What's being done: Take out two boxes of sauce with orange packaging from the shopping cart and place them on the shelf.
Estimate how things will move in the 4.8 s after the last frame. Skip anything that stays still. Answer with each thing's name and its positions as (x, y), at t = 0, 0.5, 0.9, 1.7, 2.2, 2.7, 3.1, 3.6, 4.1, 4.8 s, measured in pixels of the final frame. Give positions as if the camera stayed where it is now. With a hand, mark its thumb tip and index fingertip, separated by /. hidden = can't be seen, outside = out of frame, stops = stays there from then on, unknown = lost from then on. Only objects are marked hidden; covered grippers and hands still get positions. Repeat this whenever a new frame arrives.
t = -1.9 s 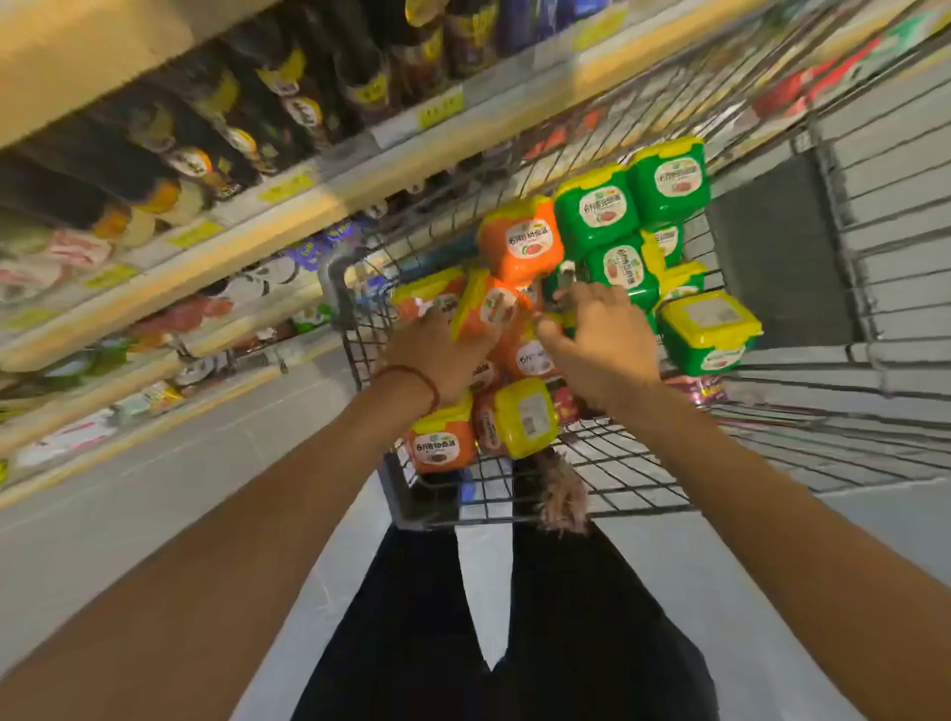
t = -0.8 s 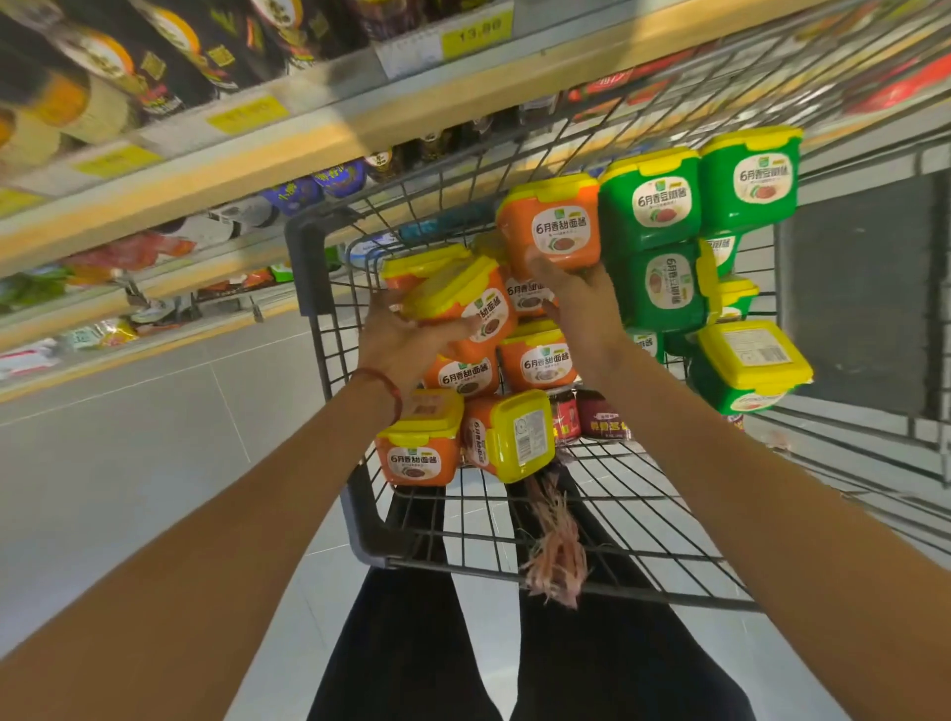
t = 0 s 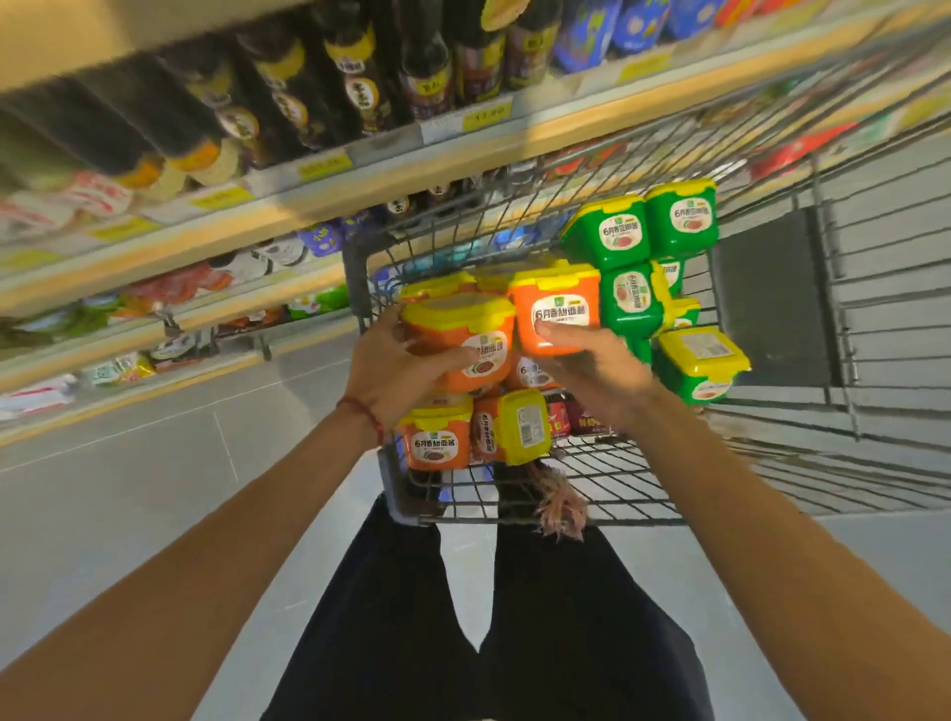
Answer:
orange sauce tub with yellow lid: (464, 339) (296, 421) (25, 656) hidden hidden hidden hidden hidden hidden hidden
orange sauce tub with yellow lid: (556, 308) (485, 444) (241, 664) hidden hidden hidden hidden hidden hidden hidden
left hand: (476, 356)/(443, 311) (307, 464)/(269, 371) outside unknown
right hand: (530, 333)/(523, 323) (437, 500)/(449, 401) outside/(258, 528) unknown

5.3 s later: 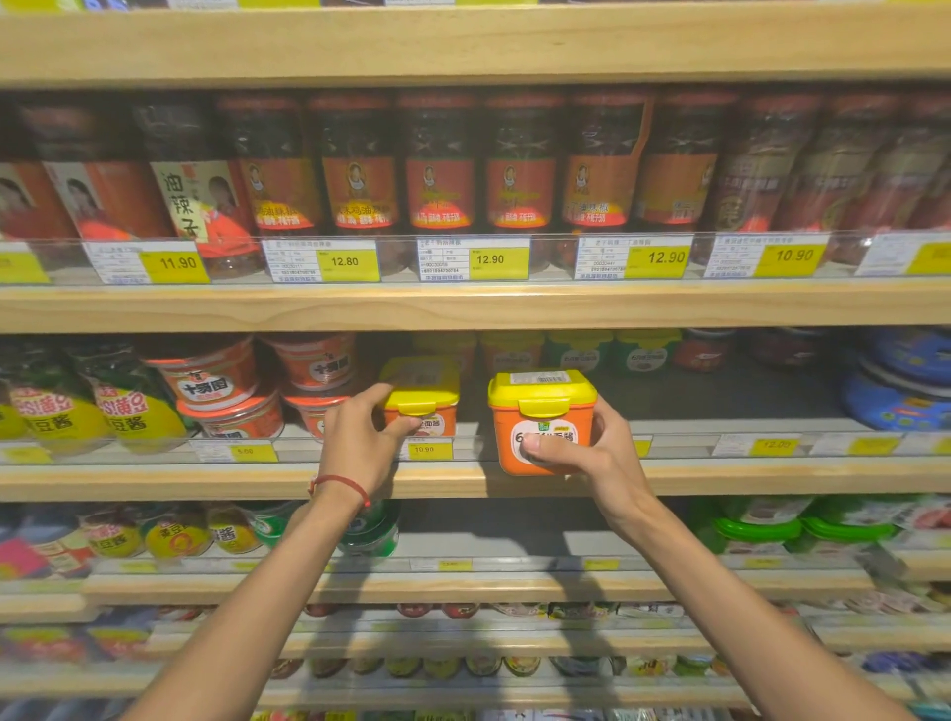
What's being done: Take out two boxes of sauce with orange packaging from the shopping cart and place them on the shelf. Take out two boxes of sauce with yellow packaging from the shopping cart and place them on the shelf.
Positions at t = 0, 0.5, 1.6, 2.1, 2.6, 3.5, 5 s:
orange sauce tub with yellow lid: (542, 421) (539, 411) (506, 398) (500, 408) (503, 409) hidden hidden
left hand: (420, 415)/(406, 411) (474, 423)/(468, 391) (491, 400)/(475, 409) (478, 420)/(458, 400) (566, 480)/(548, 466) outside outside
right hand: (532, 452)/(540, 399) (520, 447)/(544, 388) (513, 409)/(528, 408) (518, 420)/(527, 416) (618, 500)/(628, 469) outside outside

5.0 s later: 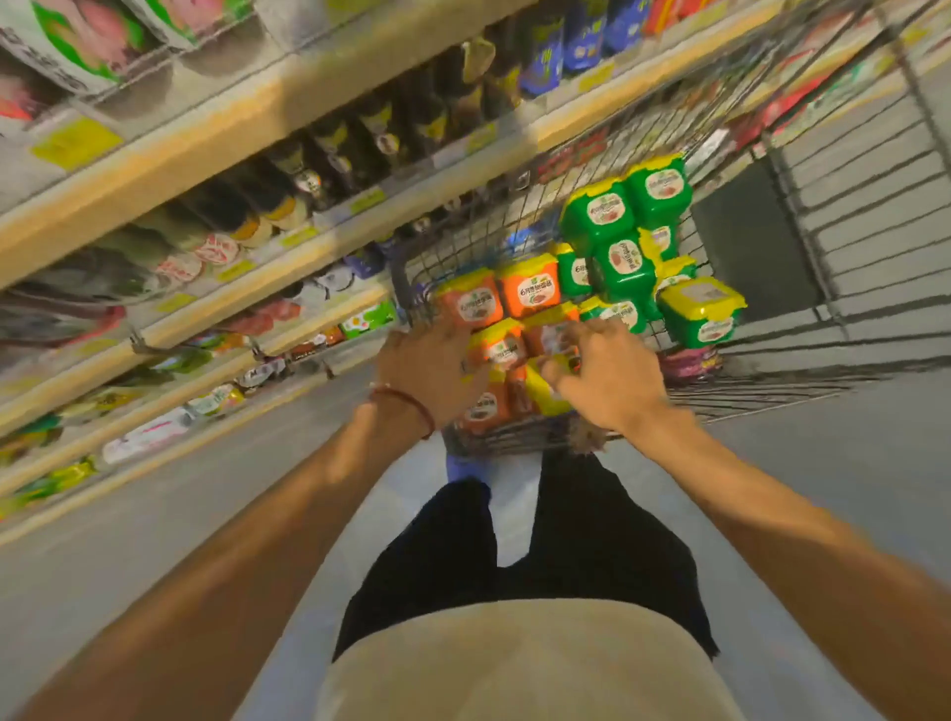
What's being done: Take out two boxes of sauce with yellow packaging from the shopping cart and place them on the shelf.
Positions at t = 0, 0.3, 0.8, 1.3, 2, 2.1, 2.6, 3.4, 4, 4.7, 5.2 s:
orange sauce tub with yellow lid: (483, 404) (483, 404) (493, 395) (511, 394) (511, 383) (509, 372) (488, 334) (240, 491) outside hidden hidden
orange sauce tub with yellow lid: (538, 388) (538, 388) (537, 387) (566, 373) (569, 354) (571, 350) (566, 317) (411, 416) outside outside hidden
left hand: (493, 363)/(471, 329) (507, 378)/(479, 362) (506, 400)/(490, 368) (528, 389)/(498, 366) (537, 378)/(492, 370) (536, 372)/(487, 358) (528, 350)/(469, 303) (326, 510)/(171, 387) outside unknown
right hand: (544, 357)/(564, 339) (539, 371)/(563, 353) (514, 404)/(566, 365) (574, 399)/(585, 344) (564, 381)/(571, 332) (567, 378)/(574, 328) (553, 354)/(582, 293) (387, 486)/(410, 345) outside unknown

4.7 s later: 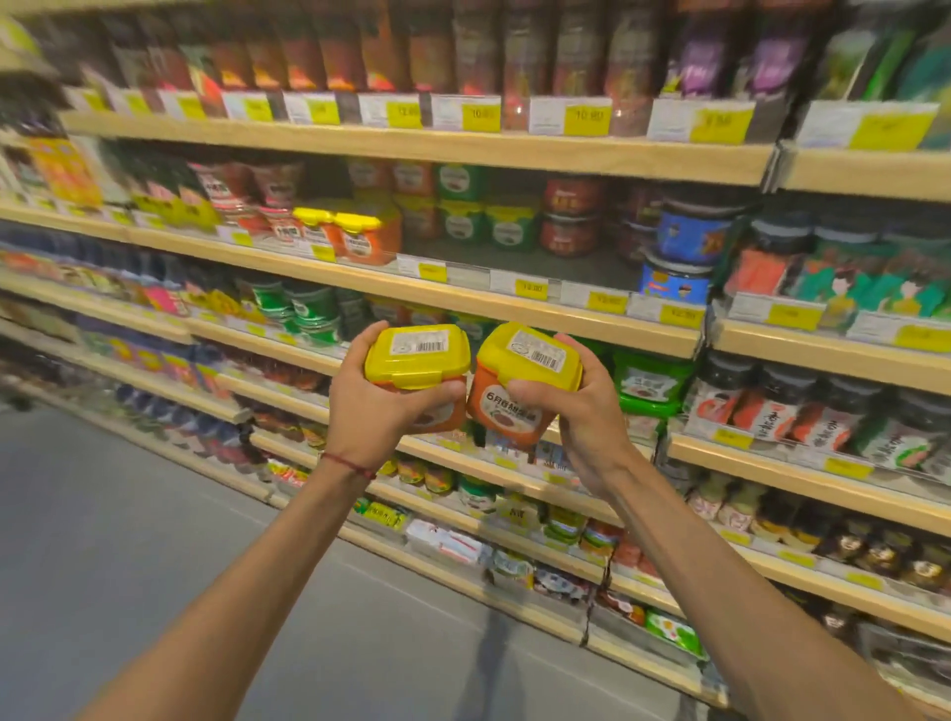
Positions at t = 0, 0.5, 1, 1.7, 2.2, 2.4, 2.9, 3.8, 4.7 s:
orange sauce tub with yellow lid: (419, 372) (377, 250) (301, 209) (285, 187) (276, 180) (275, 180) (290, 185) (292, 177) (292, 177)
orange sauce tub with yellow lid: (523, 381) (455, 272) (358, 227) (309, 205) (296, 204) (296, 203) (307, 207) (311, 205) (331, 186)
left hand: (456, 391)/(392, 326) (408, 262)/(364, 227) (324, 219)/(296, 190) (299, 189)/(282, 173) (298, 185)/(277, 178) (295, 181)/(274, 177) (306, 193)/(293, 189) (302, 241)/(323, 204) (335, 212)/(331, 176)
right hand: (502, 390)/(543, 343) (441, 273)/(479, 249) (341, 226)/(398, 208) (297, 206)/(359, 188) (283, 203)/(348, 184) (283, 202)/(346, 182) (299, 207)/(352, 187) (300, 200)/(354, 193) (342, 218)/(366, 184)

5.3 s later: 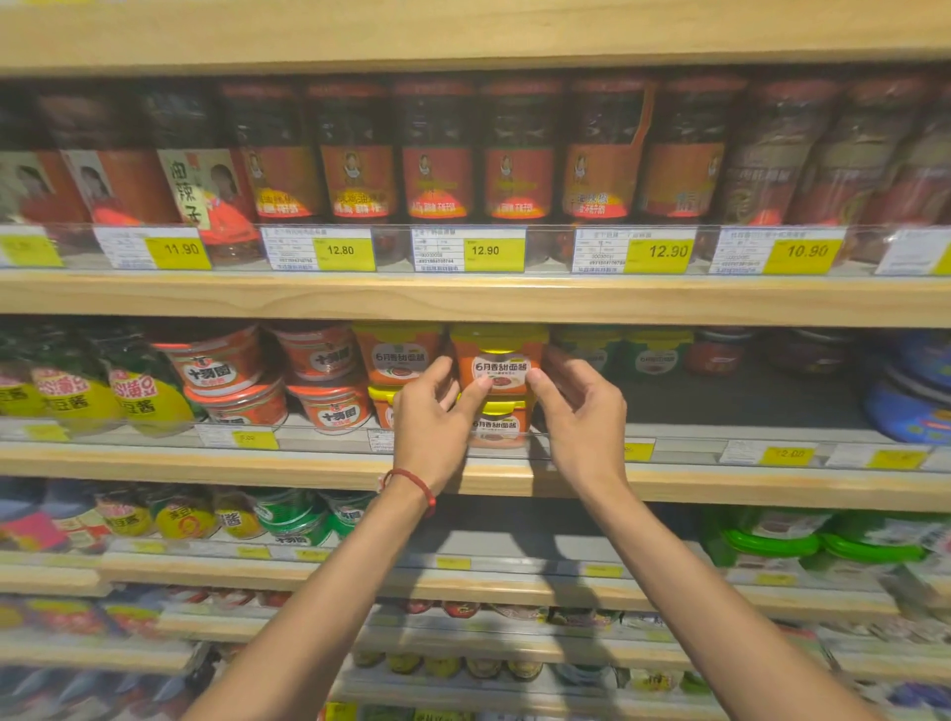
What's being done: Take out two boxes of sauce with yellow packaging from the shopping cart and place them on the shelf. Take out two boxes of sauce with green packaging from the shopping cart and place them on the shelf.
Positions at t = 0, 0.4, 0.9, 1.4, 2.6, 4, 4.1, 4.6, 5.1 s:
left hand: (488, 375)/(457, 357) (483, 373)/(470, 382) (515, 440)/(507, 412) (716, 654)/(687, 590) outside outside outside outside outside
right hand: (537, 375)/(537, 361) (530, 367)/(535, 363) (574, 447)/(578, 418) (794, 705)/(845, 671) outside outside outside outside outside

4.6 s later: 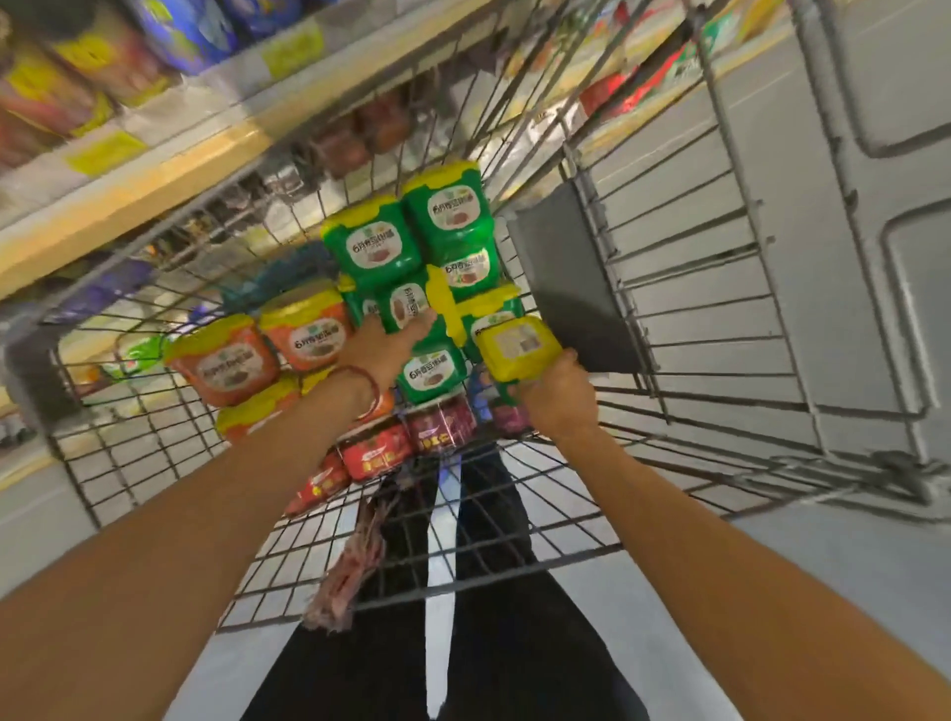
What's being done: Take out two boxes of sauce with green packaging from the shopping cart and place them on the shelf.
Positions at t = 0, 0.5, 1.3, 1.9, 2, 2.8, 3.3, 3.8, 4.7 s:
green sauce tub with yellow lid: (416, 305) (413, 308) (381, 344) (256, 459) (201, 528) hidden hidden hidden hidden
green sauce tub with yellow lid: (519, 352) (505, 359) (486, 370) (429, 426) (407, 464) hidden hidden hidden hidden
left hand: (444, 297)/(381, 312) (437, 306)/(409, 307) (396, 361)/(377, 349) (288, 538)/(292, 456) (262, 602)/(264, 531) unknown
right hand: (509, 389)/(553, 370) (485, 399)/(521, 357) (450, 387)/(483, 351) (385, 492)/(390, 425) (370, 561)/(367, 486) unknown

